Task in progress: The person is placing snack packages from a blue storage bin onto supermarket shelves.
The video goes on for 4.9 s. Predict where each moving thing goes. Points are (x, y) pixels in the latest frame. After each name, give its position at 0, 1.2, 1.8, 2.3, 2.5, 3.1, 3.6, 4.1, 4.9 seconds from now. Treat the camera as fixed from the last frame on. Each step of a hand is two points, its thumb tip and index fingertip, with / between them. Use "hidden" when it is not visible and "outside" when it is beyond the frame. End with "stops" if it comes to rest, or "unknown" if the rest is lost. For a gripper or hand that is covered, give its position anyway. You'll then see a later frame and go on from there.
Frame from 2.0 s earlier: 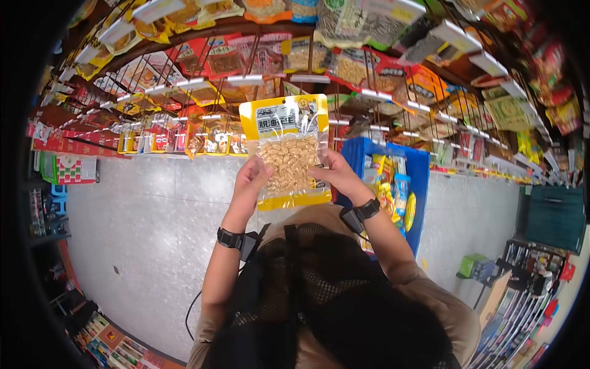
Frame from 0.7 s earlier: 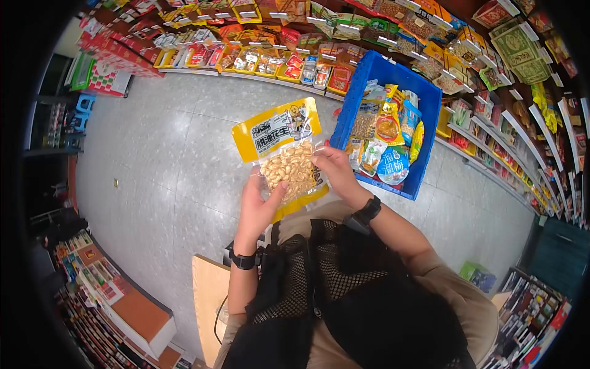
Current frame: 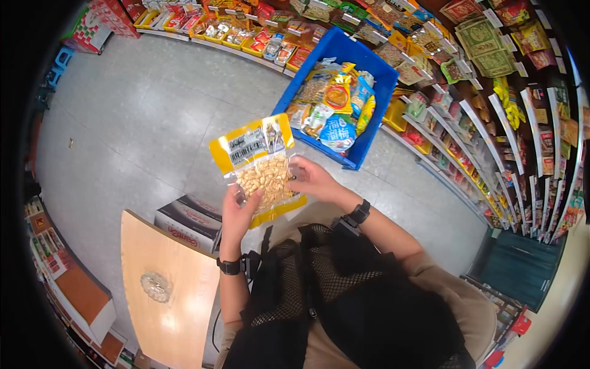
yellow and clear bag of peanuts: (259, 171) (342, 107) (339, 93) stops
left hand: (259, 191)/(252, 176) (358, 97)/(344, 82) (384, 98)/(378, 96) (370, 261)/(365, 261) (385, 262)/(384, 264) (417, 156)/(414, 155) (425, 201)/(423, 203) (446, 167)/(444, 168) (444, 140)/(445, 140)
right hand: (288, 183)/(285, 170) (385, 97)/(379, 94) (418, 140)/(414, 140) (452, 185)/(453, 184) (452, 181)/(452, 181) (462, 175)/(460, 175) (469, 196)/(468, 198) (459, 160)/(457, 160) (447, 140)/(443, 141)

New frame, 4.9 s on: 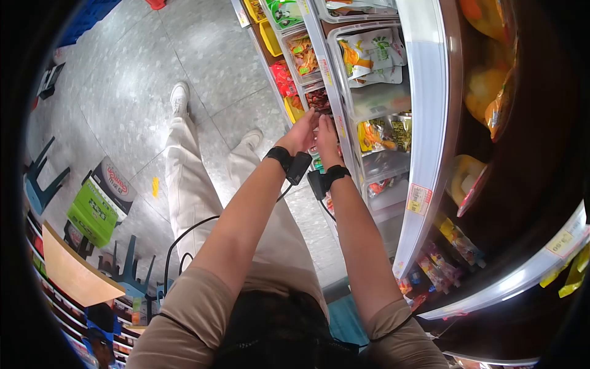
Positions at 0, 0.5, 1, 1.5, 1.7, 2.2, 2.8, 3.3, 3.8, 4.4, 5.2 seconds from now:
left hand: (313, 109)/(325, 117) (247, 147)/(261, 152) unknown
right hand: (324, 117)/(320, 116) (294, 168)/(286, 164) unknown

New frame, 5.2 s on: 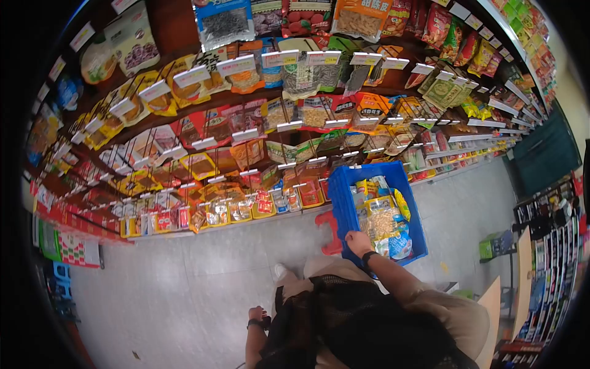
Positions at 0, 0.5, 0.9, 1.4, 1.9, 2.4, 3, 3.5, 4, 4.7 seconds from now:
orange bag of peanuts: (369, 113) (369, 113) (367, 117) (373, 138) (406, 156) (374, 243) (389, 241) (393, 242) (380, 238) (380, 238)
left hand: (260, 303)/(263, 304) (303, 183)/(304, 186) (350, 128)/(349, 124) (363, 140)/(356, 134) (394, 177)/(391, 177) (370, 271)/(367, 262) (400, 252)/(395, 253) (402, 246)/(397, 251) (384, 292)/(379, 293) (430, 292)/(429, 292)
right hand: (349, 237)/(348, 238) (365, 184)/(362, 186) (376, 128)/(382, 126) (384, 142)/(380, 142) (425, 164)/(421, 160) (398, 258)/(391, 255) (406, 241)/(402, 244) (405, 239)/(402, 242) (410, 240)/(408, 243) (454, 224)/(452, 224)

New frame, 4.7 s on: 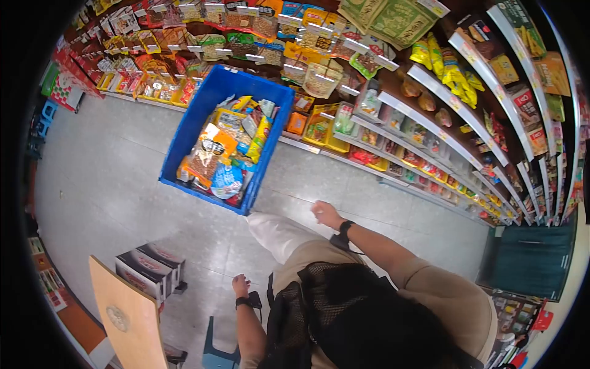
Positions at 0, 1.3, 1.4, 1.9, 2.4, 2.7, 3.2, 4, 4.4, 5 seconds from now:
small white snack packet: hidden hidden hidden (441, 153) (371, 167) (323, 205) (300, 216) (233, 166) stops
left hand: (242, 274)/(243, 275) (385, 156)/(383, 158) (399, 153)/(397, 155) (441, 151)/(437, 153) (395, 172)/(389, 168) (346, 216)/(338, 210) (315, 238)/(314, 235) (225, 214)/(231, 217) (217, 279)/(222, 280) (157, 272)/(161, 271)
right hand: (316, 213)/(313, 211) (442, 152)/(442, 148) (441, 156)/(440, 150) (452, 156)/(452, 154) (394, 164)/(388, 166) (348, 212)/(340, 211) (316, 226)/(313, 224) (260, 178)/(263, 182) (318, 174)/(320, 173) (243, 190)/(256, 184)

